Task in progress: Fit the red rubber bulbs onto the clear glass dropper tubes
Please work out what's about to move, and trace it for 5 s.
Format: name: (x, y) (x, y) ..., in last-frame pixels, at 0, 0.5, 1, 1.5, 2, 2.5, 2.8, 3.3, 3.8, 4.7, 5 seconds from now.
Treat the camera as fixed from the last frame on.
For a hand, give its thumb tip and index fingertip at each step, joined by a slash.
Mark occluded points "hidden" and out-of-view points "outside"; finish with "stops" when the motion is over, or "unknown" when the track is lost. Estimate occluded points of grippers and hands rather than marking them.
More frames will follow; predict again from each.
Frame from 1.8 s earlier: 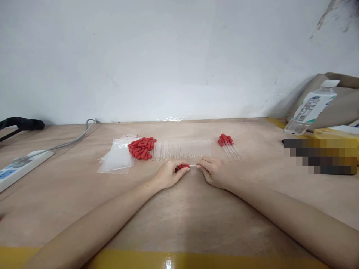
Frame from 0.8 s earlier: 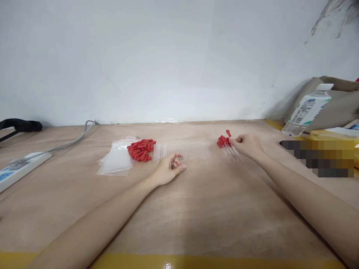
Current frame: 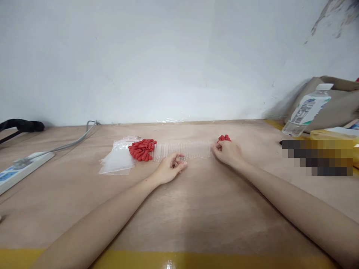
red rubber bulb: hidden hidden hidden (185, 168) (185, 167) (186, 168) (188, 170) (184, 169) (185, 170) (226, 134) (225, 137)
clear glass dropper tube: hidden hidden (210, 155) (204, 162) (197, 167) (198, 169) (198, 171) (197, 168) (195, 170) (232, 145) (231, 147)
left hand: (186, 164)/(185, 158) (165, 157)/(160, 156) (143, 157)/(138, 157) (183, 170)/(184, 169) (188, 167)/(189, 168) (189, 170)/(191, 172) (190, 173)/(193, 173) (190, 171)/(190, 171) (190, 174)/(192, 171) (188, 171)/(188, 171) (188, 171)/(188, 171)
right hand: (214, 147)/(217, 152) (209, 149)/(212, 152) (210, 157)/(212, 158) (210, 164)/(205, 161) (205, 169)/(201, 169) (203, 170)/(198, 171) (202, 172)/(197, 174) (204, 168)/(201, 171) (199, 171)/(197, 173) (231, 142)/(234, 147) (229, 144)/(233, 149)

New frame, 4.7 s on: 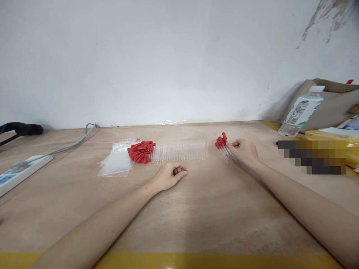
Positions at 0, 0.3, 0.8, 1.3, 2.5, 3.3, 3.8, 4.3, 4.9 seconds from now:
clear glass dropper tube: hidden hidden hidden hidden (201, 159) (195, 163) (195, 169) stops
left hand: (187, 172)/(187, 172) (187, 172)/(187, 172) (186, 173)/(187, 173) (185, 171)/(185, 173) (141, 142)/(142, 143) (187, 165)/(188, 164) (189, 170)/(190, 172) (188, 169)/(191, 168) (190, 172)/(191, 171)
right hand: (228, 143)/(232, 148) (226, 145)/(231, 150) (213, 148)/(216, 152) (208, 147)/(210, 148) (208, 163)/(203, 161) (202, 167)/(199, 166) (200, 170)/(199, 173) (202, 168)/(200, 170) (200, 169)/(198, 173)

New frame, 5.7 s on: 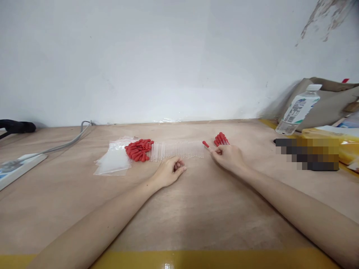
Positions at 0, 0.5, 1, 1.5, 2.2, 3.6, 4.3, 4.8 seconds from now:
red rubber bulb: (205, 144) (213, 140) (210, 140) (207, 140) stops
clear glass dropper tube: hidden hidden hidden (201, 148) (198, 156) (193, 165) stops
left hand: (185, 168)/(184, 167) (185, 168)/(185, 168) (185, 168)/(184, 169) (172, 153)/(168, 158) (141, 141)/(142, 142) (185, 165)/(188, 166) (187, 168)/(189, 166) (189, 169)/(189, 168)
right hand: (214, 151)/(216, 157) (216, 146)/(220, 151) (203, 146)/(206, 148) (203, 144)/(204, 147) (204, 160)/(202, 159) (197, 165)/(192, 167) (201, 165)/(197, 165) (199, 164)/(198, 169)

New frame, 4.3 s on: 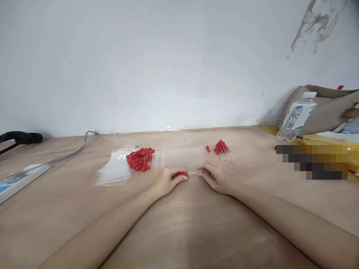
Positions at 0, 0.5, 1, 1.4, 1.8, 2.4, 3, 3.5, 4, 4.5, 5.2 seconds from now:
red rubber bulb: (182, 174) (183, 175) (183, 176) (200, 146) (212, 148) stops
clear glass dropper tube: (195, 173) (194, 174) (193, 175) (208, 153) (216, 156) hidden hidden (216, 157) stops
red rubber bulb: hidden hidden hidden hidden hidden hidden hidden hidden (158, 150) (192, 181) (192, 181)
clear glass dropper tube: hidden hidden hidden hidden hidden hidden (201, 157) (202, 164) stops
left hand: (187, 177)/(189, 175) (189, 178)/(189, 178) (189, 179)/(190, 178) (185, 176)/(184, 169) (185, 176)/(186, 175) (185, 176)/(186, 175) (176, 168)/(182, 164) (149, 154)/(144, 158) (157, 153)/(156, 157) (179, 176)/(193, 173) (192, 182)/(203, 182)
right hand: (201, 174)/(197, 174) (200, 173)/(199, 178) (198, 174)/(199, 181) (212, 155)/(213, 160) (218, 154)/(223, 161) (205, 153)/(206, 157) (206, 161)/(204, 160) (207, 168)/(202, 166) (207, 168)/(204, 168) stops

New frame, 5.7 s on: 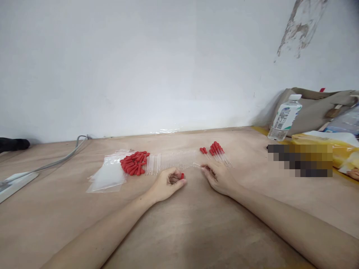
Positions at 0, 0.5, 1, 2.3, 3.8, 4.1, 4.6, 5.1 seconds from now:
red rubber bulb: (181, 176) (181, 175) (183, 178) (180, 178) (207, 149) stops
clear glass dropper tube: (199, 166) (192, 174) (192, 178) (190, 176) hidden hidden (213, 158) (213, 158)
clear glass dropper tube: hidden hidden hidden hidden hidden (196, 151) (196, 167) (195, 168)
left hand: (186, 181)/(183, 181) (186, 178)/(185, 176) (186, 179)/(189, 182) (185, 180)/(186, 181) (184, 179)/(185, 179) (182, 183)/(185, 178) (139, 154)/(138, 153) (141, 149)/(140, 151)
right hand: (204, 169)/(201, 169) (199, 178)/(195, 178) (197, 178)/(192, 181) (194, 175)/(193, 179) (198, 159)/(198, 158) (199, 154)/(201, 154) (202, 170)/(196, 169) (201, 171)/(197, 170)

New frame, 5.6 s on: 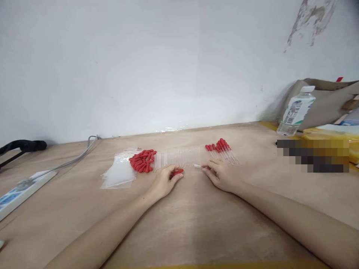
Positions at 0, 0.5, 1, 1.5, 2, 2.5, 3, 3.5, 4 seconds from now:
red rubber bulb: (178, 172) (181, 172) (183, 171) (185, 179) (182, 176) (183, 179) stops
clear glass dropper tube: (199, 167) (192, 173) (191, 172) (194, 177) stops
left hand: (182, 174)/(182, 171) (184, 173)/(186, 174) (186, 174)/(188, 173) (188, 181)/(191, 185) (187, 178)/(188, 177) (189, 182)/(190, 180) stops
right hand: (205, 169)/(201, 169) (196, 175)/(192, 176) (197, 174)/(191, 173) (197, 178)/(195, 182) (199, 177)/(195, 175) (198, 177)/(196, 180) (194, 178)/(198, 185) (197, 179)/(197, 181) (196, 177)/(201, 186)

